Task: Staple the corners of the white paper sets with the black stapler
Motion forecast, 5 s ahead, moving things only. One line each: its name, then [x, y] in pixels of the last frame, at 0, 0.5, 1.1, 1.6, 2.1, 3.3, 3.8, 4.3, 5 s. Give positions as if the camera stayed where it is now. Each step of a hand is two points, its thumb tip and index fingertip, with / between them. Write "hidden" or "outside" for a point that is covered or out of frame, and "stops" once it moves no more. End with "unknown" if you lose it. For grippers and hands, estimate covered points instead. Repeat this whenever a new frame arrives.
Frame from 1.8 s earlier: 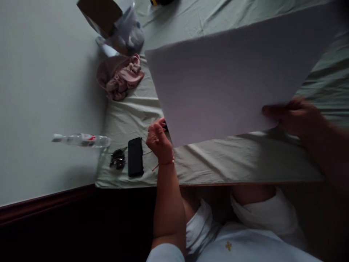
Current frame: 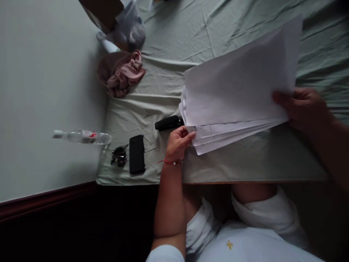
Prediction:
stack of white paper sheets: [240, 91] [242, 85] [245, 83] [240, 86] [239, 101] [244, 138] [246, 141] [239, 105] [236, 98]
left hand: [199, 131]/[193, 131] [202, 133]/[195, 133] [189, 123]/[189, 131] [188, 124]/[185, 121] [164, 124]/[165, 124] [189, 139]/[189, 129] [195, 133]/[199, 133] [192, 124]/[191, 124] [192, 126]/[192, 123]
right hand: [271, 94]/[272, 99] [274, 90]/[277, 95] [275, 90]/[278, 97] [272, 104]/[272, 103] [267, 117]/[272, 108] [272, 122]/[262, 116] unknown

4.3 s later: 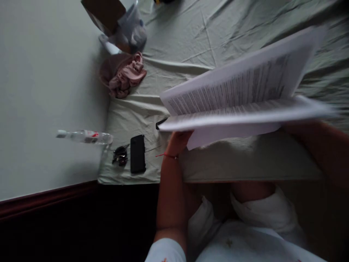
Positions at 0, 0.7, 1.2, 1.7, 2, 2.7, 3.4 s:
stack of white paper sheets: [237, 106] [234, 99] [229, 106] [227, 101] [233, 96] [231, 98] [230, 96]
black stapler: [162, 124] [162, 124] [162, 124] [162, 124] [171, 122] stops
left hand: [191, 124]/[190, 124] [191, 126]/[191, 123] [190, 122]/[190, 121] [162, 119]/[175, 129] [164, 120]/[166, 116] [173, 120]/[176, 114] [180, 123]/[181, 117]
right hand: [262, 104]/[257, 105] [263, 110]/[261, 107] [267, 118]/[263, 121] [262, 116]/[262, 119] [260, 114]/[259, 116] stops

